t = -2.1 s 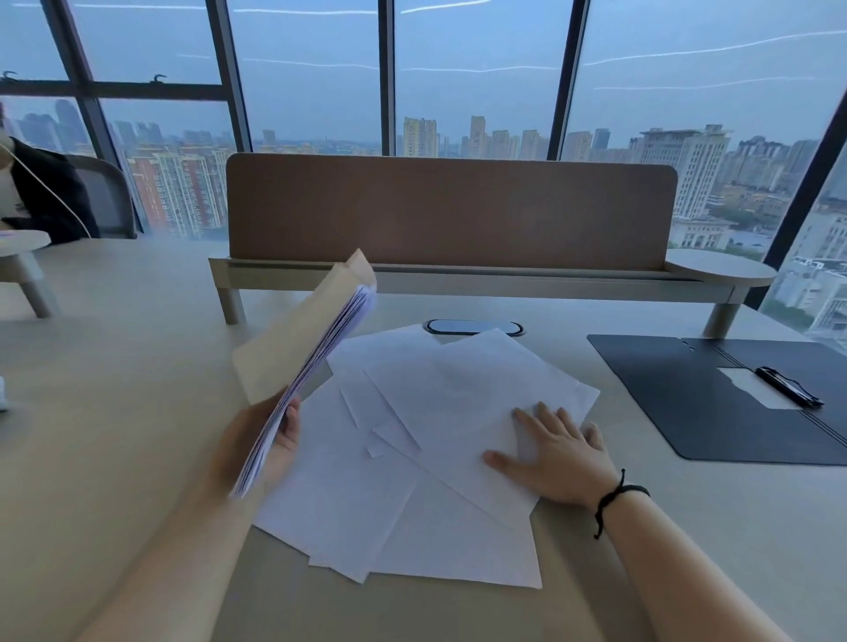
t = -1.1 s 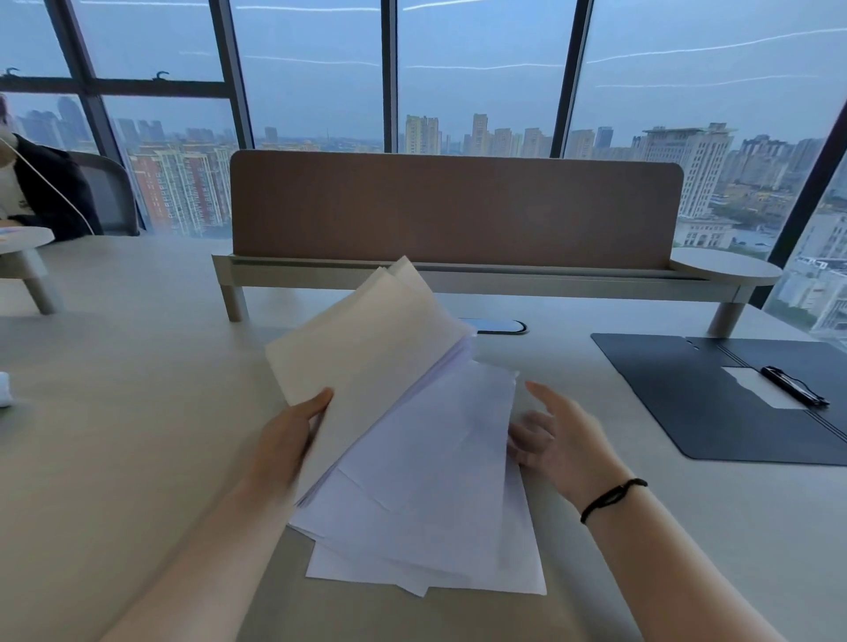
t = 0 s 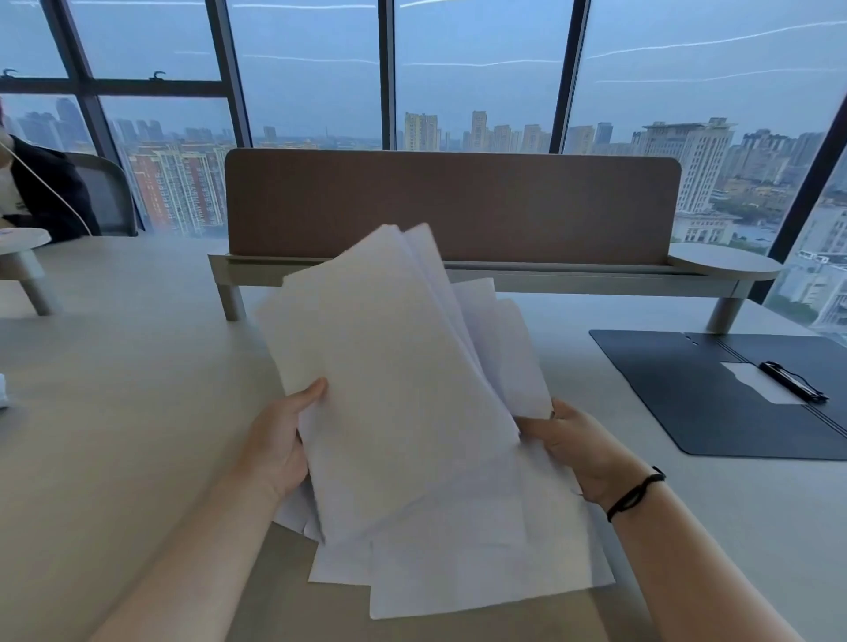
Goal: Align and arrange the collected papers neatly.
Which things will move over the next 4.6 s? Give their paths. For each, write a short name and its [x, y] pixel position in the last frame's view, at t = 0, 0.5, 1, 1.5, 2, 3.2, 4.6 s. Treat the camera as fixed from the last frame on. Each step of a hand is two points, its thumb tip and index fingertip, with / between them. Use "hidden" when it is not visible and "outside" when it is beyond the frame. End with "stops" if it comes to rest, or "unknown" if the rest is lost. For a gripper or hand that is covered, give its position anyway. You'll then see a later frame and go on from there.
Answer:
stack of white papers: [404, 410] [435, 447] [382, 397] [403, 434] [428, 475] [456, 508] [444, 394]
left hand: [329, 384]/[344, 378] [380, 416]/[385, 406] [335, 399]/[341, 400] [347, 410]/[355, 410] [378, 443]/[387, 422] [291, 360]/[301, 358] [358, 321]/[358, 315]
right hand: [499, 427]/[493, 421] [518, 364]/[484, 394] [517, 393]/[518, 398] [487, 445]/[466, 436] [474, 435]/[467, 443] [522, 492]/[494, 490] [511, 370]/[496, 364]

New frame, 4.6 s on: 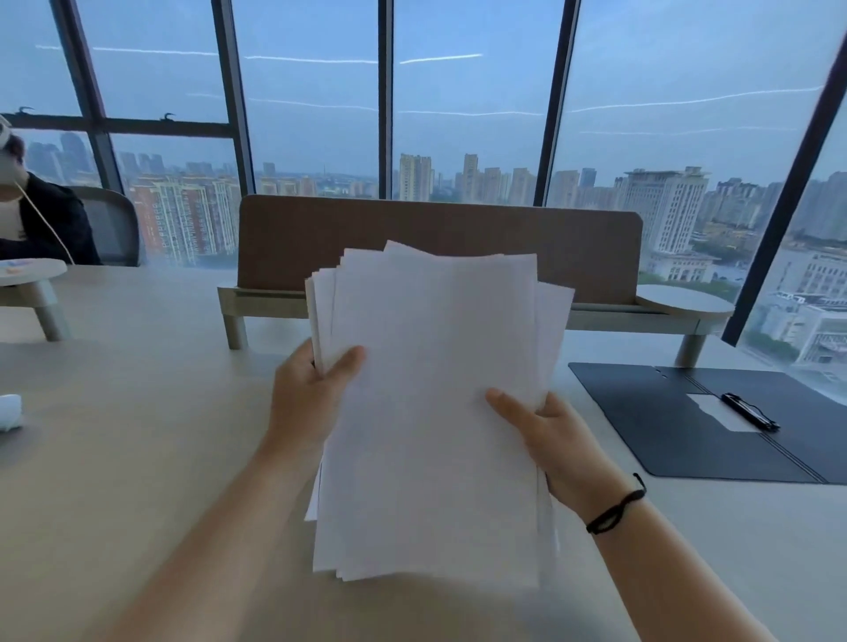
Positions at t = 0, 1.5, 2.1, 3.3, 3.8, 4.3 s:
stack of white papers: [434, 413] [452, 408] [457, 385] [491, 334] [459, 357] [458, 420]
left hand: [361, 349]/[361, 343] [403, 396]/[406, 377] [408, 372]/[414, 374] [379, 385]/[388, 365] [341, 326]/[354, 319] [355, 411]/[365, 394]
right hand: [492, 393]/[479, 388] [533, 389]/[519, 376] [512, 376]/[496, 378] [466, 434]/[458, 416] [569, 403]/[562, 396] [551, 419]/[540, 409]

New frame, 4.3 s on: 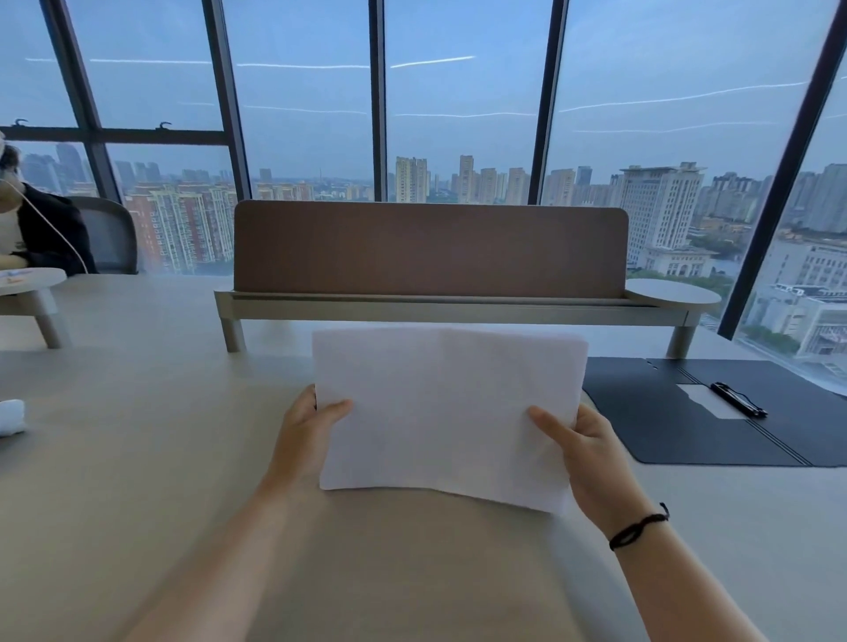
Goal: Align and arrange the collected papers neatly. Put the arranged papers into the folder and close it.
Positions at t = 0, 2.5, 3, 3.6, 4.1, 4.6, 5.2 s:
stack of white papers: [447, 413] [635, 417] [445, 440] [451, 400] [474, 440] [489, 453] [515, 454]
black clip folder: [723, 408] hidden [435, 554] [397, 480] [397, 480] [397, 480] [413, 471]
right hand: [537, 409]/[526, 400] [684, 459]/[674, 465] [499, 474]/[492, 478] [477, 440]/[466, 442] [526, 434]/[510, 446] [527, 434]/[514, 442] [552, 438]/[549, 445]

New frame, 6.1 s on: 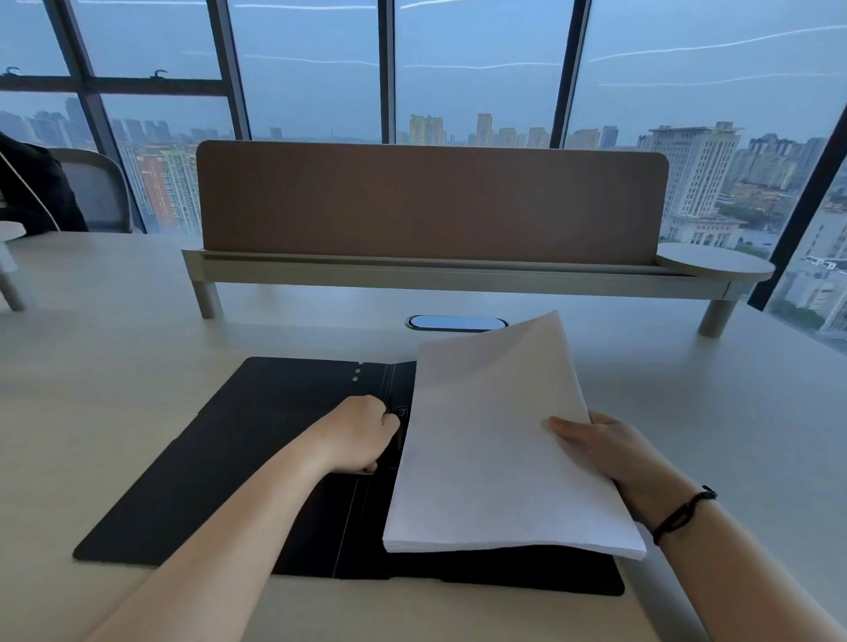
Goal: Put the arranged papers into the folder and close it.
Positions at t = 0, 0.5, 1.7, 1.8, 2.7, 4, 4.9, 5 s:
stack of white papers: [496, 443] [492, 441] [480, 461] [479, 463] [492, 601] [492, 601] hidden hidden
black clip folder: [368, 474] [365, 477] [354, 485] [354, 485] [354, 485] [451, 434] [542, 470] [557, 465]
left hand: [387, 413]/[376, 429] [385, 413]/[373, 431] [402, 431]/[378, 437] [402, 431]/[382, 444] [374, 515]/[348, 464] [497, 457]/[456, 370] [477, 500]/[483, 477] [492, 491]/[503, 467]
right hand: [549, 426]/[539, 434] [543, 423]/[536, 429] [541, 426]/[538, 435] [536, 428]/[534, 436] [453, 537]/[460, 482] [448, 561]/[472, 484] [483, 476]/[470, 465] [503, 464]/[484, 454]

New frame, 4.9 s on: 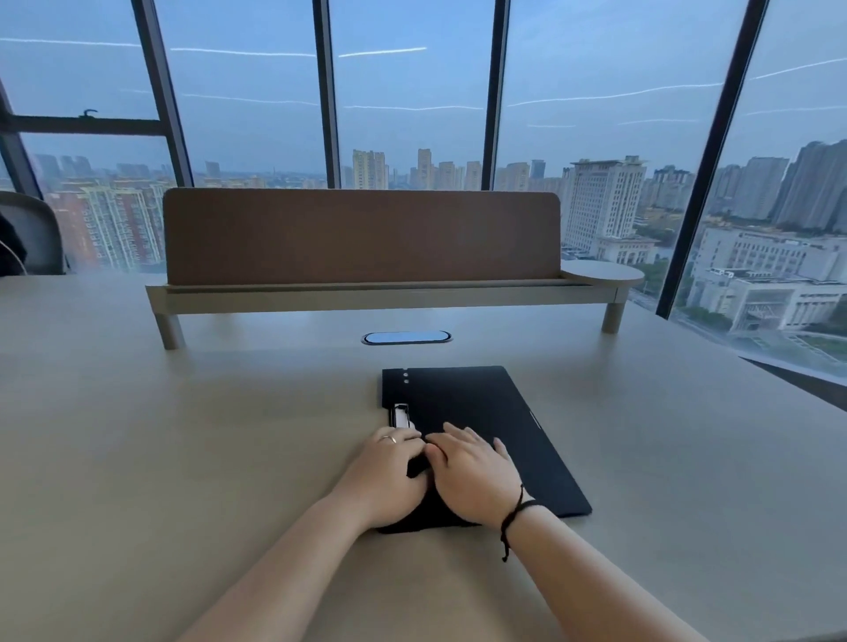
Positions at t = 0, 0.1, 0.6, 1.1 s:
black clip folder: [474, 430] [485, 426] [629, 400] [683, 374]
left hand: [429, 465]/[433, 450] [440, 457]/[449, 440] [610, 432]/[599, 424] [675, 397]/[666, 395]
right hand: [432, 443]/[423, 441] [446, 433]/[433, 433] [595, 397]/[583, 409] [661, 371]/[659, 387]

